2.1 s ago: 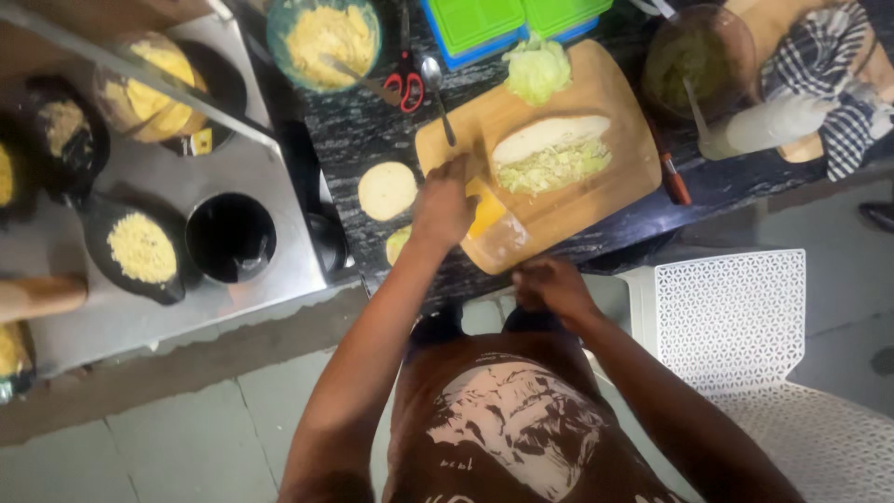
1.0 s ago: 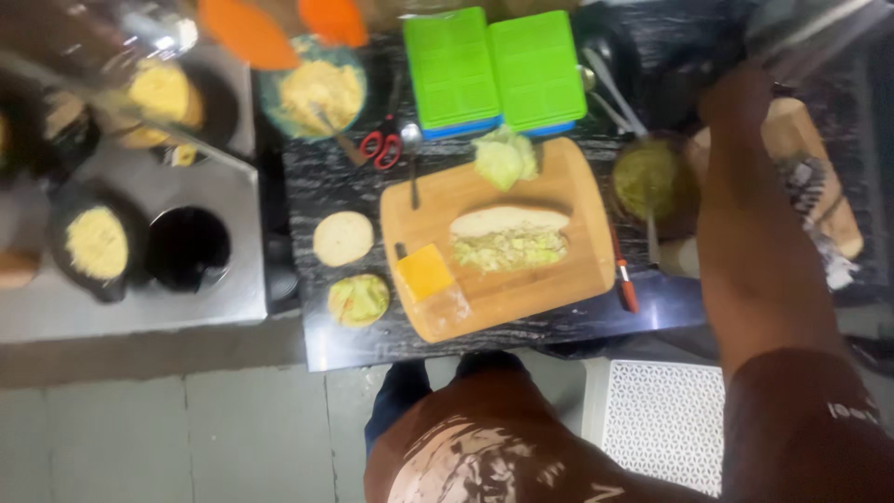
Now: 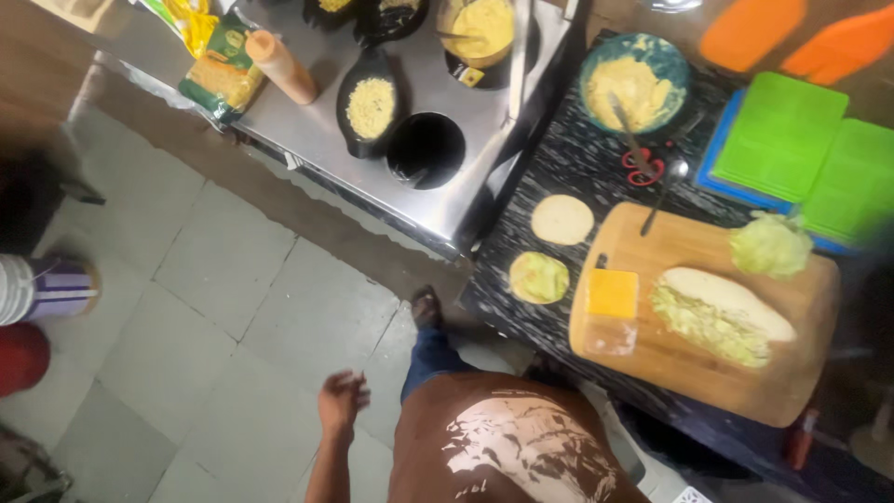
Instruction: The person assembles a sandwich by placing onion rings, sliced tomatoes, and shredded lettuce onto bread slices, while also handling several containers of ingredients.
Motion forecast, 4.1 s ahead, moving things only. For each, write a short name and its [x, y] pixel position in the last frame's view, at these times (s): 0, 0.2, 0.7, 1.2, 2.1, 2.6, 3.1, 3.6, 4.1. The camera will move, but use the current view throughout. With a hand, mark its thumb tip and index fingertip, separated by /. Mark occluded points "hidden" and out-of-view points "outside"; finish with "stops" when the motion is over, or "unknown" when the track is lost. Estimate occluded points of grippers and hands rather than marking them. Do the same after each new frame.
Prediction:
empty black oval dish: hidden [547, 262] [342, 248] [304, 162] [285, 109] stops
orange sauce squeeze bottle: [281, 67] [281, 67] [283, 80] [275, 83] [243, 56] stops
green container lid: [779, 134] [779, 134] [779, 134] [779, 134] [779, 134] [736, 119] [444, 261] [453, 334] [733, 423]
clear container of sliced onions: hidden hidden hidden hidden hidden hidden [414, 261] [428, 323] [542, 353]
left hand: [358, 375]/[353, 369] [346, 277]/[350, 282] [277, 96]/[221, 80] [256, 83]/[232, 56] [305, 262]/[299, 248] [362, 260]/[375, 252] [417, 264]/[470, 274] [449, 292]/[484, 318] [495, 321]/[557, 308]
right hand: [852, 302]/[875, 291] [597, 286]/[606, 271] [397, 268]/[402, 264] [338, 186]/[346, 183] [665, 196]/[746, 155] [690, 140]/[775, 105] [404, 312]/[471, 263] [389, 377]/[466, 321] [751, 484]/[754, 465]

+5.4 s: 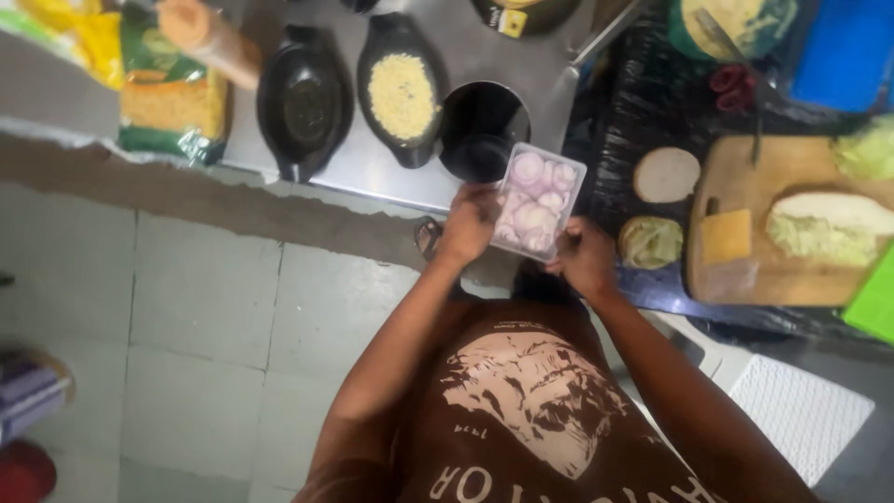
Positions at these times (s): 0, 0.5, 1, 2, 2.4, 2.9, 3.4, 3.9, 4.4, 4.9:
clear container of sliced onions: [536, 201] [529, 198] [528, 198] [595, 190] stops
red onion slice: hidden hidden [553, 203] [699, 275] [697, 280] [677, 273] [644, 240] [623, 248] [608, 276] [632, 272]
thin onion ring: hidden hidden hidden hidden hidden hidden [657, 232] [656, 214] hidden hidden
left hand: [494, 207]/[498, 194] [489, 200]/[491, 188] [486, 194]/[481, 186] [692, 272]/[689, 258] [696, 285]/[699, 270] [661, 273]/[670, 262] [642, 244]/[646, 238] [627, 246]/[627, 243] [607, 276]/[602, 263] [628, 272]/[628, 258]
right hand: [560, 236]/[561, 228] [551, 214]/[532, 193] [541, 213]/[544, 203] [712, 286]/[714, 272] [714, 290]/[714, 278] [711, 293]/[709, 285] [694, 250]/[692, 244] [700, 241]/[697, 234] [637, 227]/[643, 219] [691, 261]/[696, 263]

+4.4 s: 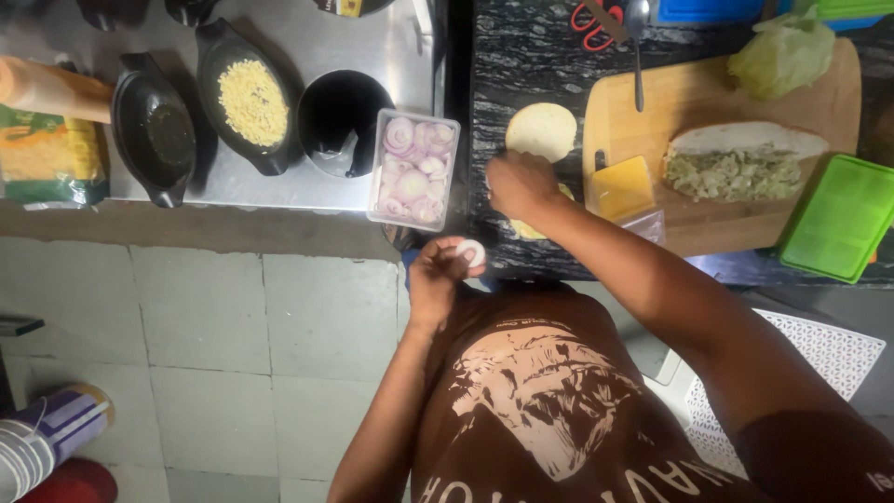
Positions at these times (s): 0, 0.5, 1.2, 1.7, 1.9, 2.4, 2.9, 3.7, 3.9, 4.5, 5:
red onion slice: [471, 253] [491, 245] [515, 258] [519, 247] [536, 260] [522, 263] [517, 247] [541, 274] [525, 262] [507, 261] [448, 213]
left hand: [468, 254]/[464, 241] [485, 246]/[486, 231] [508, 252]/[512, 248] [514, 252]/[509, 238] [533, 261]/[530, 252] [514, 259]/[516, 251] [511, 245]/[512, 237] [536, 265]/[538, 261] [522, 263]/[524, 256] [500, 261]/[503, 250] [437, 217]/[443, 208]
right hand: [496, 194]/[502, 184] [540, 222]/[547, 222] [542, 260]/[542, 252] [577, 209]/[577, 201] [548, 262]/[548, 249] [546, 272]/[546, 262] [560, 221]/[572, 219] [557, 278]/[557, 269] [554, 264]/[556, 255] [569, 225]/[575, 212] [568, 233]/[580, 225]

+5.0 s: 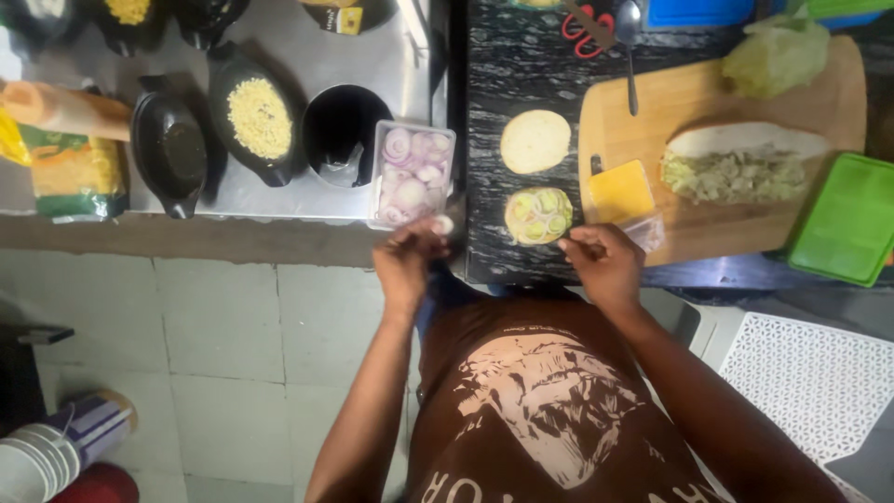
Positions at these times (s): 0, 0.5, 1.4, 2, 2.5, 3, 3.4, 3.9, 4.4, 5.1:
green container lid: [848, 219] [848, 219] [856, 196] outside [669, 413] [724, 451] [690, 308] [777, 278] outside outside
clear container of sliced onions: [412, 176] [396, 186] [549, 237] [609, 300] [610, 383] [641, 406] [621, 316] [702, 277] hidden hidden
left hand: [431, 229]/[437, 220] [360, 210]/[344, 205] [502, 289]/[495, 275] [572, 364]/[553, 288] [615, 422]/[599, 314] [623, 443]/[622, 337] [669, 334]/[622, 273] [748, 306]/[712, 270] [839, 309]/[809, 288] [856, 264]/[823, 241]
right hand: [561, 241]/[573, 233] [575, 233]/[580, 225] [770, 247]/[818, 253] [855, 321]/[867, 314] [625, 445]/[651, 443] [672, 440]/[768, 392] [700, 274]/[706, 221] [816, 250]/[790, 240] outside/[888, 273] [883, 250]/[888, 232]

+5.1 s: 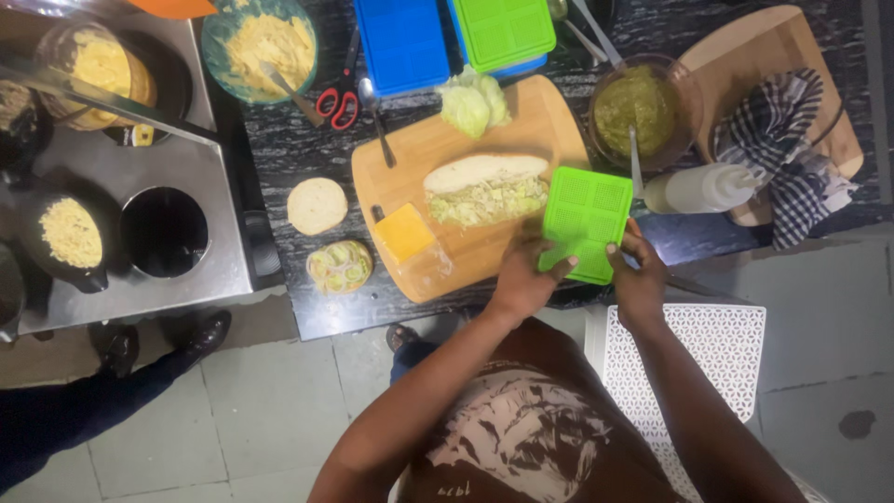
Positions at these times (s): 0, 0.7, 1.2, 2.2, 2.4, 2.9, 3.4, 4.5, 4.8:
green container lid: [585, 224] [352, 247] [205, 239] [206, 229] [194, 221] [539, 254] [564, 257] stops
clear container of sliced onions: hidden hidden hidden hidden [122, 214] [147, 249] stops
left hand: [573, 264]/[555, 247] [311, 297]/[291, 260] [177, 266]/[189, 257] [160, 227]/[182, 250] [156, 238]/[168, 236] [162, 265]/[149, 247] [166, 271]/[168, 258] [127, 280]/[120, 253] [135, 275]/[139, 252]
right hand: [610, 248]/[612, 233] [404, 254]/[406, 231] [238, 247]/[251, 236] [221, 242]/[233, 233] [216, 248]/[226, 236] [517, 277]/[528, 275] [383, 247]/[383, 242] [167, 263]/[169, 252] [153, 287]/[146, 252]

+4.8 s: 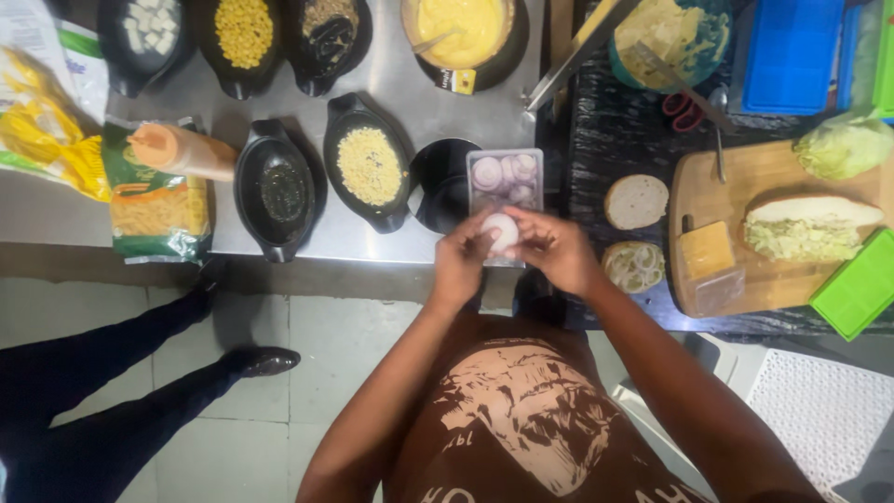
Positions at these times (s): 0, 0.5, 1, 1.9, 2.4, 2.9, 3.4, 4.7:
red onion slice: [500, 232] [468, 231] [323, 235] [303, 223] [292, 230] [308, 235] [298, 229] [314, 222]
left hand: [497, 233]/[496, 209] [455, 228]/[461, 218] [305, 224]/[319, 225] [301, 216]/[312, 209] [279, 231]/[290, 220] [299, 230]/[309, 224] [291, 232]/[296, 223] [307, 239]/[305, 227]
right hand: [512, 249]/[508, 211] [470, 233]/[460, 208] [314, 223]/[312, 218] [286, 211]/[278, 206] [294, 229]/[290, 223] [307, 231]/[300, 222] [300, 235]/[293, 223] [324, 223]/[317, 213]

